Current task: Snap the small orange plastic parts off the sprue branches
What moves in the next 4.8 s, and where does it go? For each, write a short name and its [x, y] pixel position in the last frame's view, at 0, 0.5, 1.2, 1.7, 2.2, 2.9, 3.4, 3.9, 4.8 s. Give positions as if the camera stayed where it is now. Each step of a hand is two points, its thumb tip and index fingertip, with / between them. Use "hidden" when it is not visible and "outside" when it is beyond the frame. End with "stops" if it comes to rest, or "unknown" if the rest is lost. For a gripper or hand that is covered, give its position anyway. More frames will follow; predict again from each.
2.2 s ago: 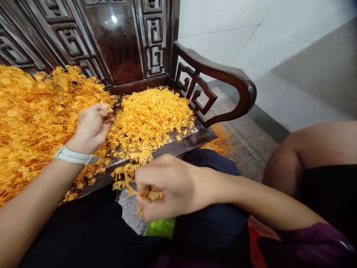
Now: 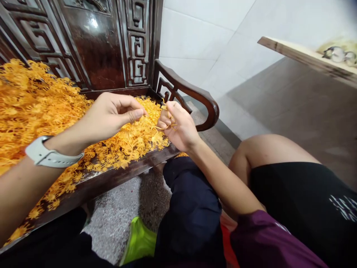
orange plastic sprue branch: [158, 121] [146, 139] [138, 141] [121, 180] [153, 148] [146, 128] [140, 147] [149, 149] [122, 160]
left hand: [151, 116]/[143, 118] [141, 115]/[140, 119] [130, 121]/[132, 125] [110, 91]/[109, 91] [130, 97]/[131, 101] [149, 113]/[145, 113] [116, 88]/[110, 93] [137, 109]/[137, 114] [116, 84]/[111, 87]
right hand: [164, 100]/[166, 111] [140, 130]/[145, 134] [128, 141]/[140, 141] [118, 183]/[126, 177] [136, 132]/[144, 136] [138, 127]/[142, 119] [131, 133]/[139, 134] [134, 128]/[142, 135] [103, 156]/[111, 157]

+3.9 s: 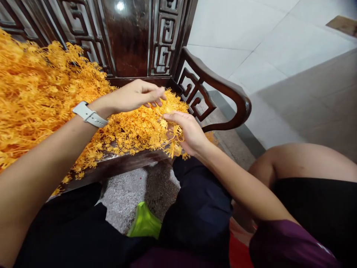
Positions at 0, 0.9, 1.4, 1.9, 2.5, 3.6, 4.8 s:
orange plastic sprue branch: [173, 138] [148, 144] [172, 114] [177, 120] [168, 116] [160, 117] [161, 123]
left hand: [165, 96]/[162, 102] [145, 68]/[137, 72] [175, 107]/[165, 109] [175, 101]/[160, 108] [167, 112]/[157, 117] unknown
right hand: [161, 115]/[167, 123] [133, 137]/[137, 140] [170, 99]/[173, 106] [172, 103]/[175, 105] [165, 107]/[171, 106] [158, 108]/[165, 106] [164, 111]/[171, 108]

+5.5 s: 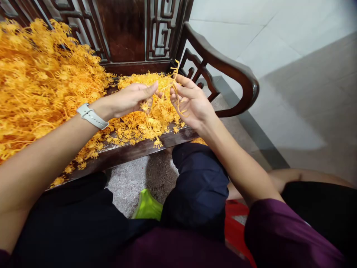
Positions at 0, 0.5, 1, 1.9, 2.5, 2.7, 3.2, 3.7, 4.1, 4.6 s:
orange plastic sprue branch: [164, 106] [160, 116] [179, 128] [164, 128] [154, 116] [151, 113] [146, 116] [143, 119] [139, 134] hidden
left hand: [163, 89]/[155, 103] [158, 97]/[154, 103] [183, 103]/[170, 111] [166, 99]/[161, 110] [153, 92]/[146, 104] [157, 91]/[133, 102] [141, 79]/[124, 95] [144, 99]/[138, 105] [144, 111]/[137, 123] unknown
right hand: [174, 83]/[175, 77] [181, 86]/[186, 77] [200, 79]/[190, 95] [182, 92]/[185, 90] [181, 90]/[175, 102] [165, 100]/[164, 99] [168, 102]/[168, 100] [169, 105]/[169, 95] [217, 133]/[215, 132] [176, 93]/[169, 93]

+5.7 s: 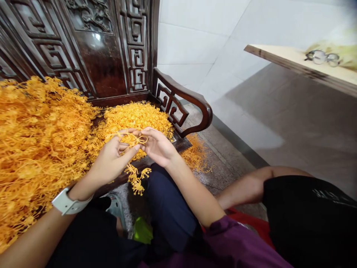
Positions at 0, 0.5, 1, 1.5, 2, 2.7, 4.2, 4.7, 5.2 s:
orange plastic sprue branch: [135, 155] [139, 148] [137, 158] [127, 176] [147, 153] [137, 140] [134, 152] [129, 154] [144, 158]
left hand: [140, 148]/[137, 133] [138, 149]/[133, 137] [136, 147]/[137, 143] unknown
right hand: [141, 132]/[143, 134] [149, 124]/[153, 125] [153, 125]/[150, 121] [124, 157]/[123, 157] [154, 114]/[159, 133] [134, 146]/[139, 130] [133, 142]/[133, 144] [133, 141]/[133, 141] [147, 134]/[145, 134]

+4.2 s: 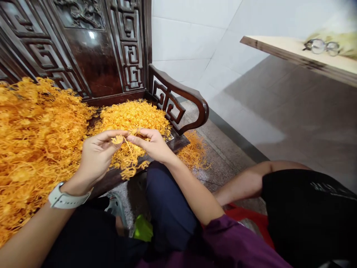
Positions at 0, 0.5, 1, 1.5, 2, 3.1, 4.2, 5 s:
orange plastic sprue branch: [127, 150] [123, 153] [139, 157] [135, 151] [133, 149] [123, 150] [133, 140] [128, 135]
right hand: [125, 141]/[127, 143] [124, 140]/[126, 140] [139, 132]/[139, 132] [130, 122]/[136, 130] [134, 123]/[141, 131] [114, 153]/[126, 150] [127, 131]/[128, 136] [127, 135]/[131, 141]

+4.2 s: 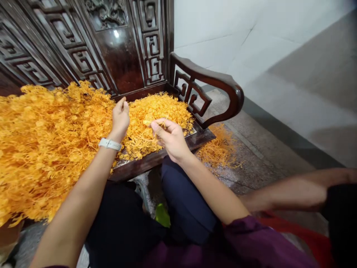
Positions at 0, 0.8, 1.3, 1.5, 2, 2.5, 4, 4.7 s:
orange plastic sprue branch: [154, 132] [150, 128] [151, 137] [152, 136] [139, 142] [143, 152] [146, 145] [141, 146]
right hand: [149, 124]/[149, 128] [148, 127]/[152, 133] [142, 139]/[144, 143] [144, 135]/[146, 140] [147, 144]/[143, 150] [149, 153]/[142, 160] [145, 142]/[150, 149] [144, 148]/[151, 155]

